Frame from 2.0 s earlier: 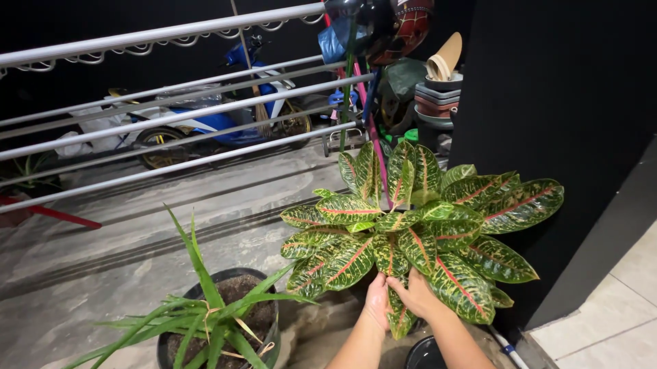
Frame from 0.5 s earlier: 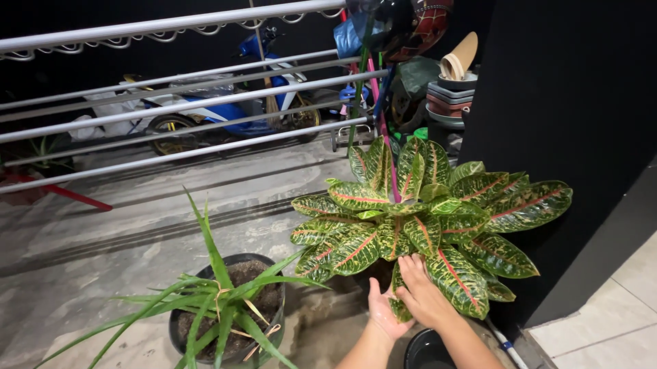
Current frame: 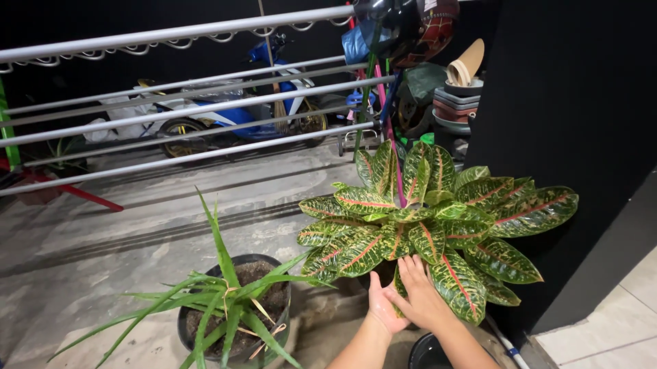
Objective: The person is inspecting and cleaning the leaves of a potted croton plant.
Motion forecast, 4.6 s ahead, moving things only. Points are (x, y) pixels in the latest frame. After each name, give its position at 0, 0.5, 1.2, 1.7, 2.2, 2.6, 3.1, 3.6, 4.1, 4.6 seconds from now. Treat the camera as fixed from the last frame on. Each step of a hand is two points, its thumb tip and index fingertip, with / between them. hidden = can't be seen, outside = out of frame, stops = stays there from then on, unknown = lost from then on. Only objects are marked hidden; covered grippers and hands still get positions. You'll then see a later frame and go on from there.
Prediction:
red-veined green croton leaf: (399, 287) hidden hidden hidden (411, 267) (408, 278) (410, 270) (407, 282) (410, 298) (409, 297)
left hand: (371, 269)/(404, 261) (372, 267)/(408, 257) (371, 270)/(394, 254) (370, 271)/(395, 255) (370, 270)/(389, 255) (370, 268)/(390, 264) (374, 261)/(410, 257) (376, 265)/(421, 260) (410, 269)/(428, 274) (405, 265)/(425, 265)
right hand: (388, 291)/(403, 257) (387, 293)/(400, 258) (380, 297)/(390, 261) (376, 300)/(382, 268) (376, 307)/(378, 267) (385, 310)/(377, 267) (392, 286)/(415, 283) (415, 268)/(427, 251) (413, 266)/(416, 261) (404, 265)/(418, 250)

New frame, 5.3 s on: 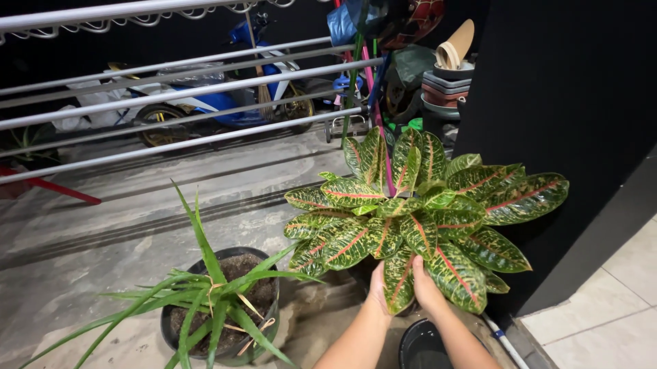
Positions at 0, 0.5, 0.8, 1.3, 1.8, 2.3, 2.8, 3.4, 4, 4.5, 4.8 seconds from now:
red-veined green croton leaf: (348, 246) (348, 246) (348, 246) (348, 246) (348, 246) (348, 246) (348, 246) (348, 246) (357, 251) (361, 249) (353, 252)
left hand: (394, 253)/(411, 253) (375, 269)/(395, 272) (383, 278)/(385, 280) (375, 274)/(384, 276) (384, 276)/(393, 279) (385, 278)/(391, 281) (353, 266)/(361, 266) (352, 262)/(353, 262) (357, 266)/(355, 272) (354, 258)/(358, 270) (347, 252)/(360, 253)
right hand: (419, 258)/(412, 261) (413, 270)/(414, 277) (403, 275)/(407, 275) (412, 272)/(413, 276) (422, 267)/(405, 263) (411, 289)/(406, 291) (384, 305)/(397, 295) (384, 274)/(380, 278) (379, 271)/(379, 279) (381, 272)/(380, 280) (371, 276)/(370, 281)

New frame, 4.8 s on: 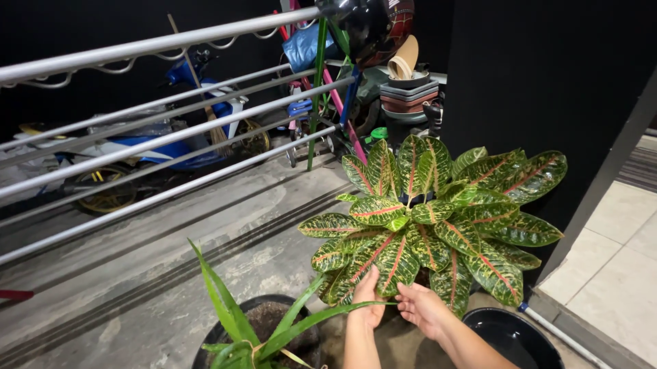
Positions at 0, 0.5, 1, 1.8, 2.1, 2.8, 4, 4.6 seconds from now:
red-veined green croton leaf: (396, 263) (390, 264) (382, 249) (383, 272) (385, 272) (390, 261) (389, 254) (379, 260)
left hand: (374, 266)/(384, 264) (357, 254)/(382, 247) (359, 236)/(388, 235) (363, 248)/(395, 239) (365, 246)/(394, 229) (381, 246)/(394, 240) (361, 256)/(377, 250) (384, 255)/(406, 243)
right hand: (400, 284)/(400, 290) (423, 293)/(421, 300) (391, 270)/(400, 259) (376, 239)/(395, 237) (376, 247)/(398, 230) (386, 255)/(391, 259) (370, 277)/(363, 248) (378, 245)/(408, 229)

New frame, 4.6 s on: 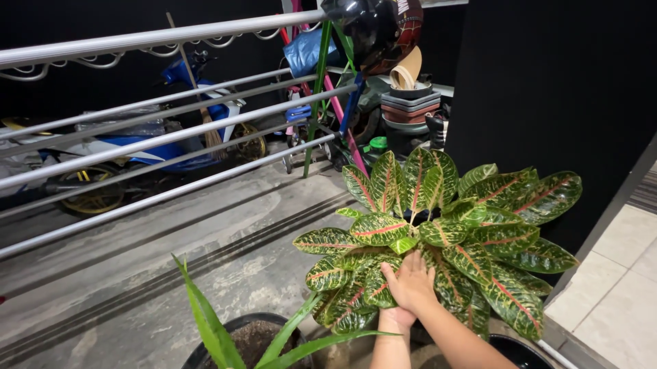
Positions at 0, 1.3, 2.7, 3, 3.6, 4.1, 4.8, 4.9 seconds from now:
red-veined green croton leaf: (386, 282) (406, 274) (405, 273) (402, 272) (403, 275) (393, 268) (398, 264) (398, 265)
left hand: (387, 273)/(410, 260) (370, 276)/(413, 265) (364, 276)/(386, 280) (370, 265)/(397, 249) (367, 267)/(396, 259) (362, 256)/(400, 248) (357, 260)/(388, 249) (357, 261)/(387, 252)
right hand: (383, 264)/(413, 246) (391, 286)/(418, 270) (384, 325)/(377, 288) (423, 243)/(414, 242) (404, 283)/(426, 272) (399, 275)/(417, 250) (383, 317)/(384, 278) (385, 319)/(380, 284)

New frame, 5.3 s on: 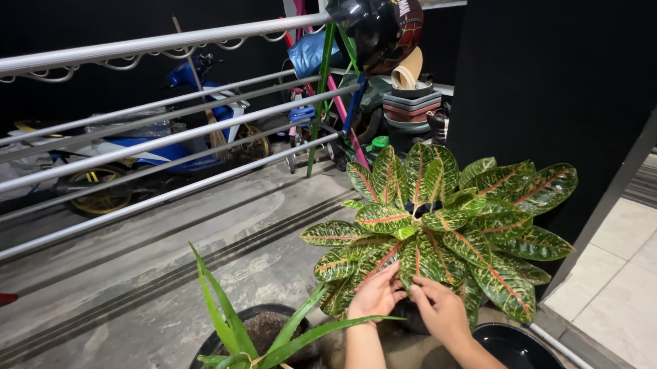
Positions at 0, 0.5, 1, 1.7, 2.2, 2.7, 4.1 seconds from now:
red-veined green croton leaf: (418, 262) (416, 267) (421, 264) (420, 269) (418, 278) (415, 276) (411, 277)
left hand: (389, 264)/(400, 263) (407, 279)/(405, 277) (410, 273)/(404, 280) (399, 263)/(401, 267) (405, 269)/(407, 269) (403, 261)/(408, 259) (404, 269)/(405, 268)
right hand: (413, 291)/(411, 288) (443, 282)/(448, 278) (428, 285)/(416, 293) (420, 296)/(421, 304) (429, 273)/(421, 276) (440, 254)/(412, 262) (422, 278)/(418, 281)

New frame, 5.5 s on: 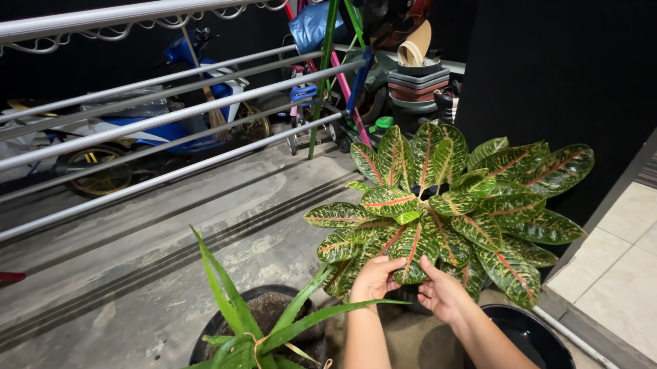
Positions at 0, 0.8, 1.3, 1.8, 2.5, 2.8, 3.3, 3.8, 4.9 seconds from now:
red-veined green croton leaf: (414, 251) (417, 244) (420, 242) (421, 242) (422, 241) (423, 241) (418, 243) (421, 250) (419, 253)
left hand: (404, 259)/(402, 259) (407, 266)/(398, 272) (410, 258)/(405, 264) (415, 257)/(414, 257) (411, 250)/(413, 252) (414, 256)/(415, 255) (380, 235)/(398, 251) (407, 251)/(406, 252) (402, 230)/(412, 230)
right hand: (423, 258)/(424, 276) (422, 260)/(425, 267) (416, 267)/(414, 270) (420, 265)/(415, 277) (415, 276)/(412, 275) (452, 255)/(430, 258) (430, 262)/(428, 269) (429, 257)/(424, 259) (448, 233)/(426, 235)

